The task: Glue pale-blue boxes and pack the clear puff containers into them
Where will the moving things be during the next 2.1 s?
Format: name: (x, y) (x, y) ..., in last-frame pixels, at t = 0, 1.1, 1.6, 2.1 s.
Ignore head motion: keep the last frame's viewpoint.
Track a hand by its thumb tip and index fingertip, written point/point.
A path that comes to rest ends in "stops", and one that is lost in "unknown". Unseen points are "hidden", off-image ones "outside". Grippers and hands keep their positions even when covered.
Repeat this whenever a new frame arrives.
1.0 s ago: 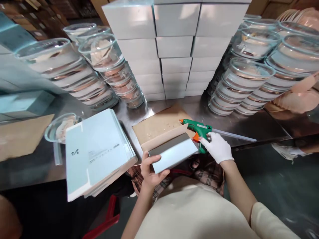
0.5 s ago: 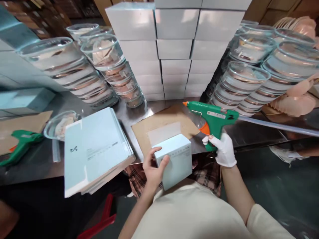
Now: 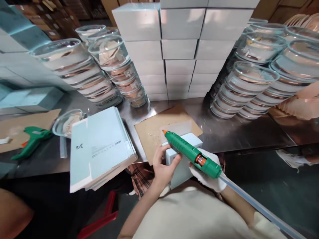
pale-blue box: (181, 161) (182, 167) (179, 169) (166, 152)
green hot glue gun: (192, 154) (195, 130) stops
left hand: (178, 154)/(172, 148) (168, 157)/(160, 148) (165, 156)/(167, 155) (134, 134)/(140, 131)
right hand: (189, 165)/(193, 162) (190, 139)/(184, 133) (188, 159)/(182, 153) (186, 174)/(178, 167)

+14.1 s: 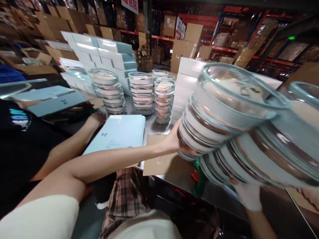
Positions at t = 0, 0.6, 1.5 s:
stack of clear puff containers: (219, 113) (141, 85) (127, 82)
stack of clear puff containers: hidden (172, 99) (152, 106)
left hand: (197, 153)/(187, 115) (140, 106)/(131, 88) (132, 97)/(124, 90)

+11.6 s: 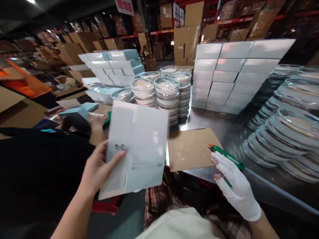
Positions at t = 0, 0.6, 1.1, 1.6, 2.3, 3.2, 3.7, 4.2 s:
green hot glue gun: (227, 159) (227, 159) (227, 159) (227, 159) (227, 158) (222, 181) (232, 165) (233, 162)
pale-blue box: hidden (190, 188) (193, 190) (202, 187) (192, 181) (199, 182) (198, 183) (204, 187)
right hand: (213, 168)/(208, 155) (217, 203)/(202, 206) (232, 224)/(235, 193) (215, 187)/(215, 176) (229, 168)/(230, 175) (217, 189)/(223, 194) (229, 165)/(227, 173) (226, 167)/(214, 164)

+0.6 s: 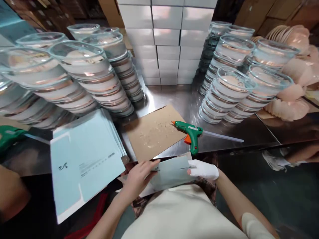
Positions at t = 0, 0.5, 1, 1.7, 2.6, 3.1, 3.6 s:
green hot glue gun: (189, 132) (189, 132) (189, 132) (191, 129) (188, 155) (195, 134) (195, 132)
pale-blue box: (164, 173) (169, 171) (174, 166) (165, 165) (170, 165) (170, 166) (174, 168)
left hand: (157, 174)/(160, 162) (159, 186)/(155, 167) unknown
right hand: (188, 176)/(179, 180) (202, 181)/(201, 155) (184, 162)/(184, 151) (194, 137)/(195, 141) (186, 162)/(191, 164) (193, 135)/(193, 141) (189, 142)/(180, 141)

